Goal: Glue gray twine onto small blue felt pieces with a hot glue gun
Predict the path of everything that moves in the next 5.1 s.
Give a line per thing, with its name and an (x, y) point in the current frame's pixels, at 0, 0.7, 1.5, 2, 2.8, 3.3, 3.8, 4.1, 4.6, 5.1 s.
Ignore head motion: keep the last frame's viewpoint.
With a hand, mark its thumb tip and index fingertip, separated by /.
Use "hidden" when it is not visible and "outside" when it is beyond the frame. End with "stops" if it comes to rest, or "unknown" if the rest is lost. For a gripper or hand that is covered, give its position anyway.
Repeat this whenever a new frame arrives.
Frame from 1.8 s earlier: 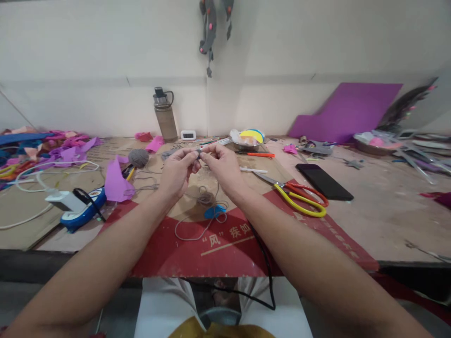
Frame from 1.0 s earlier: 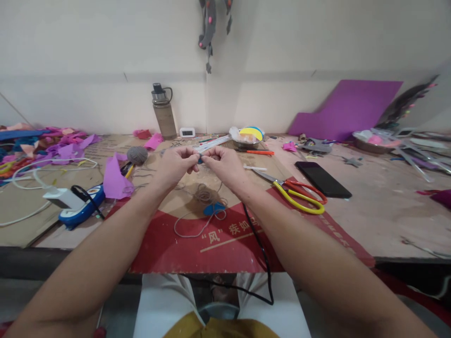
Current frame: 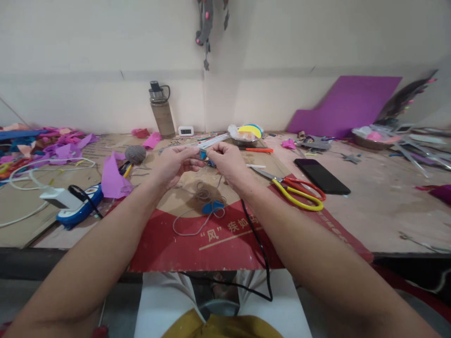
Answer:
small blue felt piece: (203, 155) (199, 154) (187, 147) (170, 138) (182, 146) (182, 145) (183, 145) (183, 144) (182, 145) (179, 143)
blue hot glue gun: hidden hidden (233, 164) (228, 156) (219, 142) (210, 145) (208, 147) (209, 146) (207, 147) (217, 144)
left hand: (200, 149)/(200, 153) (199, 150)/(199, 153) (185, 145)/(182, 147) (168, 138)/(165, 139) (180, 144)/(178, 149) (180, 143)/(180, 149) (181, 144)/(181, 147) (180, 142)/(180, 147) (181, 143)/(181, 147) (177, 142)/(175, 146)
right hand: (207, 153)/(211, 157) (203, 151)/(204, 156) (199, 156)/(197, 161) (198, 156)/(201, 170) (213, 157)/(214, 143) (211, 162)/(207, 155) (209, 162)/(206, 156) (209, 162)/(205, 152) (208, 164)/(204, 154) (212, 159)/(214, 152)

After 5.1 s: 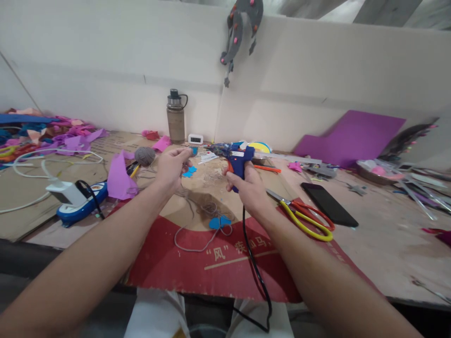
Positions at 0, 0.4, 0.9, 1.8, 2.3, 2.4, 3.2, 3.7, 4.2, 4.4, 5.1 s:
small blue felt piece: (195, 151) (200, 151) (205, 151) (207, 156) (207, 158) (207, 158) (212, 163) (211, 168) (208, 166) (208, 167) (205, 164)
blue hot glue gun: (237, 159) (236, 179) (250, 181) stops
left hand: (193, 150)/(191, 153) (197, 150)/(198, 151) (203, 151)/(201, 150) (206, 154)/(203, 156) (207, 156)/(204, 158) (207, 156)/(204, 158) (212, 161)/(211, 163) (212, 164)/(211, 167) (207, 164)/(208, 167) (209, 166)/(209, 169) (203, 162)/(202, 164)
right hand: (227, 172)/(229, 165) (231, 176)/(243, 178) (197, 163)/(205, 154) (212, 156)/(211, 160) (213, 155)/(213, 162) (213, 155)/(213, 160) (215, 161)/(214, 163) (214, 166)/(212, 168) (213, 162)/(210, 162) stops

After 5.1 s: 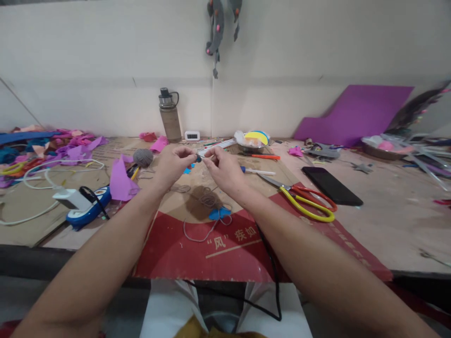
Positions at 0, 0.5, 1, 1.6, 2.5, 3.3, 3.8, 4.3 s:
small blue felt piece: (199, 159) (181, 141) (181, 141) (182, 141) (188, 144) (191, 147) (189, 145) (186, 144)
blue hot glue gun: (242, 170) (242, 170) (237, 170) (234, 169) hidden (223, 148) (224, 146) hidden
left hand: (196, 157)/(196, 160) (178, 141)/(176, 141) unknown
right hand: (204, 158)/(203, 159) (200, 171)/(196, 177) (197, 168)/(190, 181) (232, 177)/(235, 179) unknown

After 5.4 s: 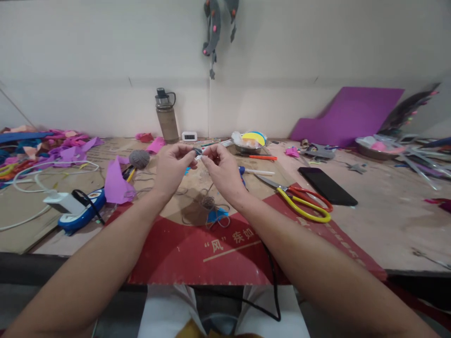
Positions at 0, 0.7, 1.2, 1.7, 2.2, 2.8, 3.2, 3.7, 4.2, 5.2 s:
small blue felt piece: (198, 151) (199, 154) (201, 155) (207, 159) (205, 167) (204, 171) (184, 151) (167, 143) (175, 140) (186, 146)
blue hot glue gun: (241, 171) (241, 171) (241, 171) (241, 171) (241, 171) (241, 171) (241, 171) (241, 171) (232, 169) (218, 150)
left hand: (195, 152)/(195, 153) (198, 154)/(195, 155) (201, 155)/(196, 155) (205, 159)/(205, 156) (204, 165)/(203, 169) (205, 169)/(202, 174) (182, 150)/(182, 152) (167, 140)/(165, 143) (175, 139)/(173, 141) (185, 147)/(182, 149)
right hand: (203, 157)/(206, 157) (205, 153)/(206, 159) (206, 153)/(207, 157) (213, 155)/(214, 162) (210, 164)/(211, 168) (208, 166)/(208, 169) (199, 174)/(195, 180) (199, 172)/(202, 187) (232, 175)/(233, 177) (214, 165)/(210, 156)

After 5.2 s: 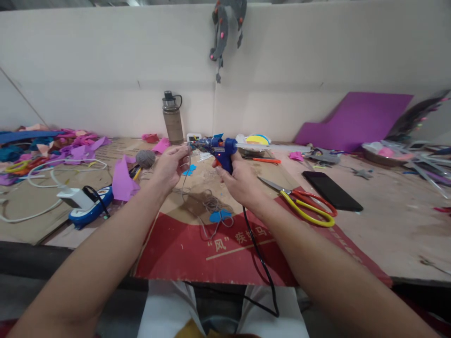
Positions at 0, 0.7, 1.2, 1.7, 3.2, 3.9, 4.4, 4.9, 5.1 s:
small blue felt piece: (192, 146) (191, 146) (192, 146) (193, 148) (212, 157) (210, 158) (210, 160) (214, 160) (216, 162)
blue hot glue gun: (223, 151) (222, 151) (223, 151) (234, 164) hidden hidden hidden hidden hidden
left hand: (190, 148)/(187, 150) (190, 146)/(187, 148) (190, 146)/(187, 148) (192, 149)/(189, 150) (212, 157)/(208, 155) (211, 157)/(207, 158) (211, 159)/(207, 159) (211, 160)/(210, 161) (212, 158)/(212, 162)
right hand: (219, 166)/(214, 157) (219, 167)/(215, 152) (219, 167)/(216, 154) (232, 172)/(235, 173) (216, 159)/(218, 164) (215, 158)/(218, 168) (216, 159)/(219, 167) (219, 158)/(221, 165) (219, 160)/(221, 166)

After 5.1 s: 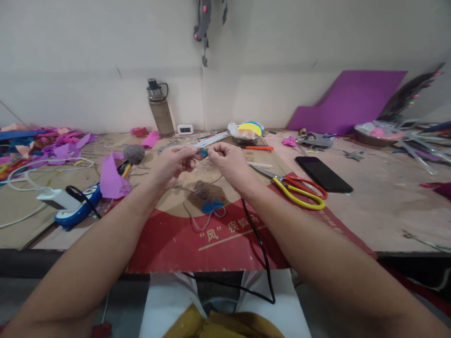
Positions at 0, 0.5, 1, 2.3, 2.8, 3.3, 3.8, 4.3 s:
small blue felt piece: (204, 153) (202, 158) (203, 161) (202, 161) (192, 152) (130, 126) (150, 130) (165, 130)
blue hot glue gun: hidden hidden hidden hidden (239, 162) (229, 163) (220, 164) (227, 160)
left hand: (199, 149)/(200, 153) (201, 152)/(200, 161) (203, 157)/(201, 163) (202, 156)/(200, 163) (191, 153)/(190, 154) (132, 126)/(129, 130) (152, 126)/(150, 131) (165, 129)/(163, 132)
right hand: (208, 151)/(210, 158) (206, 156)/(210, 161) (206, 158)/(209, 162) (207, 158)/(210, 163) (202, 160)/(204, 165) (191, 162)/(185, 167) (218, 158)/(224, 168) (229, 166)/(230, 168)

